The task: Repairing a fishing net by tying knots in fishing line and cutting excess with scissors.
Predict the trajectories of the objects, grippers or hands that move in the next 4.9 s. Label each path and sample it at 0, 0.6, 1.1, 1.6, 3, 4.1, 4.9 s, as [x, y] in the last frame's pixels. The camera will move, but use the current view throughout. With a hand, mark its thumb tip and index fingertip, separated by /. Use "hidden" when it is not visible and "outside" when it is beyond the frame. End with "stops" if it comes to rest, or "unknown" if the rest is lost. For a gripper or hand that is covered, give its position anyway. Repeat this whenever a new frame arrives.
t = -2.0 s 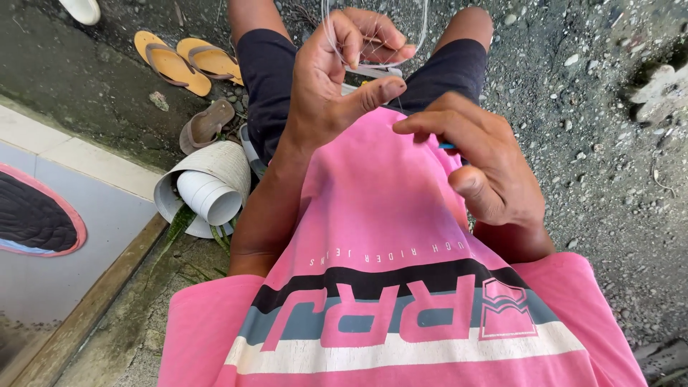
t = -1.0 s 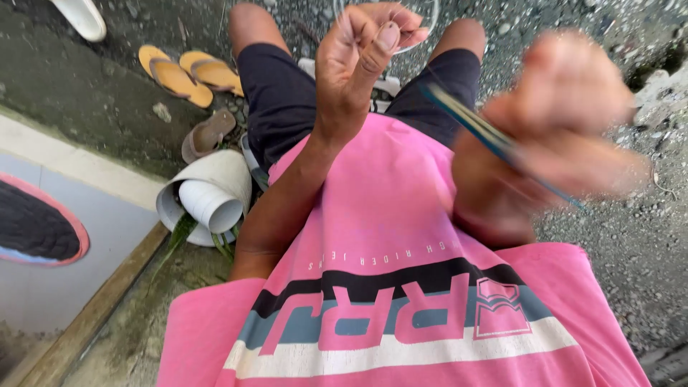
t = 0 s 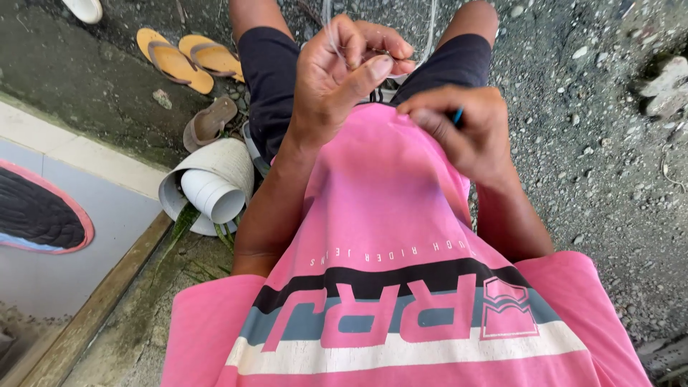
blue netting needle: [456, 116] [464, 44] [451, 47] [481, 36] [407, 96] [413, 69] [418, 61]
clear fishing net with white edge line: [382, 67] [391, 40] [395, 44] [399, 38] [399, 29] [403, 23] [436, 5]
left hand: [384, 61]/[358, 67] [367, 33]/[354, 34] [386, 45]/[360, 45] [363, 44]/[352, 41] [387, 28]/[402, 23] [387, 32]/[405, 26] [421, 41]/[419, 11]
right hand: [417, 108]/[406, 105] [433, 33]/[430, 44] [435, 35]/[428, 50] [455, 26]/[457, 42] [400, 87]/[448, 63] [405, 60]/[463, 49] [445, 19]/[450, 22]

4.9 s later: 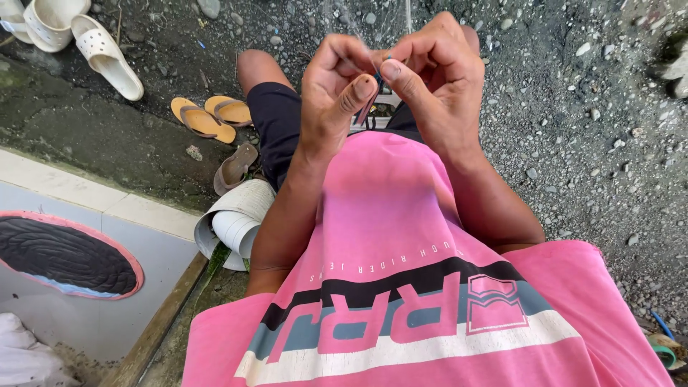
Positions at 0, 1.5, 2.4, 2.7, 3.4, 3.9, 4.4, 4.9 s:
blue netting needle: [371, 97] [327, 86] [387, 153] [381, 105] [357, 117] [405, 83] [409, 81] [423, 152]
clear fishing net with white edge line: [376, 52] [317, 73] [287, 79] [306, 91] [331, 97] [351, 83] [349, 77] [316, 82]
left hand: [368, 81]/[367, 57] [304, 103]/[310, 78] [305, 111]/[281, 93] [314, 147]/[298, 102] [330, 124]/[319, 89] [355, 98]/[335, 78] [352, 89]/[335, 76] [325, 93]/[308, 86]
right hand: [384, 62]/[391, 62] [333, 85]/[332, 75] [391, 181]/[375, 118] [382, 105]/[371, 89] [353, 133]/[353, 100] [390, 96]/[407, 77] [394, 96]/[408, 77] [402, 152]/[407, 129]

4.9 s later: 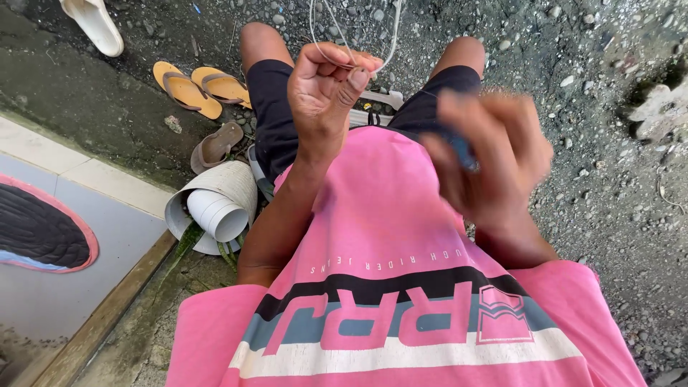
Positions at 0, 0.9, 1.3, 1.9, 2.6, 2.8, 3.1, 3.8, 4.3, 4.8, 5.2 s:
blue netting needle: [462, 151] [376, 202] [374, 204] [415, 175] [496, 111] [489, 80] [480, 66] [432, 213] [403, 57] [412, 69] [393, 55]
clear fishing net with white edge line: [355, 62] [367, 89] [381, 95] [396, 54] [405, 37] [394, 40] [371, 42] [375, 39] [352, 47] [359, 52] [373, 27]
left hand: [363, 75]/[345, 65] [365, 103]/[346, 97] [381, 107]/[363, 100] [379, 64]/[381, 21] [403, 33]/[405, 27] [390, 31]/[392, 35] [363, 36]/[368, 39] [392, 80]/[363, 48] [339, 28]/[341, 55] [337, 35]/[346, 65] [355, 41]/[365, 59]
right hand: [441, 148]/[449, 125] [388, 174]/[363, 173] [384, 176]/[365, 177] [417, 158]/[389, 154] [465, 114]/[445, 120] [458, 79]/[441, 80] [446, 59]/[430, 63] [419, 218]/[382, 175] [387, 45]/[401, 52] [394, 59]/[406, 62] [380, 64]/[378, 35]

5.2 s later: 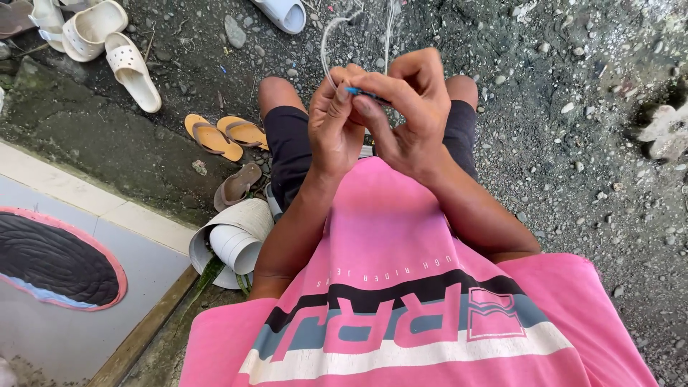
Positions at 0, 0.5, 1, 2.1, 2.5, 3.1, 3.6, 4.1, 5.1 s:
blue netting needle: [371, 95] [371, 144] [365, 124] [415, 147] [396, 189] [390, 142] [384, 98] [342, 177] [433, 182]
clear fishing net with white edge line: [357, 75] [359, 81] [352, 77] [366, 88] [360, 96] [342, 97] [349, 96] [347, 92] [366, 104]
left hand: [343, 86]/[353, 100] [349, 84]/[361, 98] [346, 80]/[354, 89] [382, 82]/[349, 96] [378, 97]/[350, 110] [336, 94]/[342, 107] [339, 88]/[341, 106] [342, 91]/[344, 102] [364, 116]/[357, 114]
right hand: [361, 102]/[358, 81] [359, 136]/[388, 96] [357, 111]/[380, 69] [392, 152]/[379, 153] [366, 178]/[357, 177] [407, 121]/[386, 92] [373, 94]/[374, 90] [339, 214]/[331, 211] [402, 176]/[389, 182]

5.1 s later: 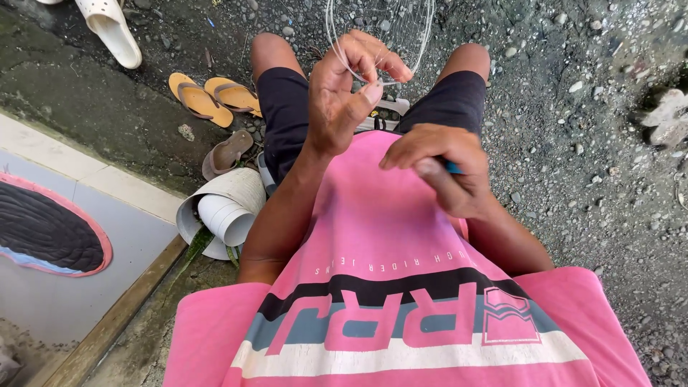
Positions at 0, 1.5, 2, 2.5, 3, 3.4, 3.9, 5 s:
blue netting needle: [451, 168] hidden [279, 70] [310, 87] [318, 93] [312, 95] [316, 88] [296, 46]
clear fishing net with white edge line: [381, 73] hidden [352, 81] [371, 91] [368, 98] [357, 97] [360, 88] outside
small blue-handled scissors: hidden [370, 165] [389, 138] [417, 98] [402, 94] [386, 92] [385, 91] hidden
right hand: [418, 160]/[401, 165] [412, 109]/[441, 104] [364, 137]/[366, 121] [415, 90]/[416, 88] [395, 89]/[406, 79] [388, 90]/[393, 73] [389, 93]/[399, 78] [289, 84]/[319, 27]

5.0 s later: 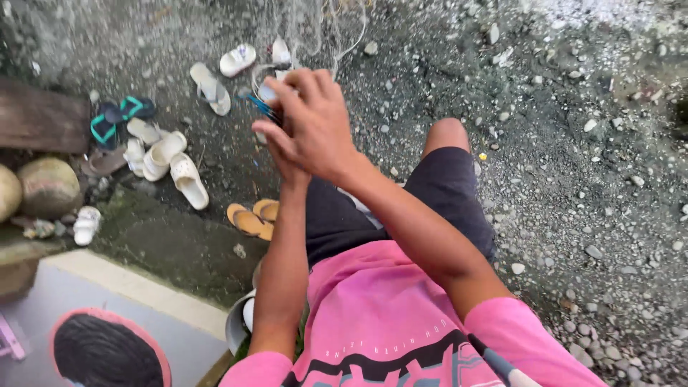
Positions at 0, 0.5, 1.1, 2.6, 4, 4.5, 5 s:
blue netting needle: [263, 108] [334, 105] [473, 112] [489, 96] [462, 103] stops
clear fishing net with white edge line: [306, 38] outside [343, 39] outside [408, 36] [408, 33] [389, 16]
left hand: [261, 96]/[268, 101] [208, 104]/[220, 103] [231, 108]/[236, 107] outside/[382, 5] [174, 185]/[170, 182] unknown
right hand: [258, 128]/[272, 88] [351, 47]/[337, 76] [471, 86]/[482, 99] [479, 68]/[495, 90] [453, 83]/[463, 97] [457, 81]/[467, 94] [456, 80]/[469, 95]

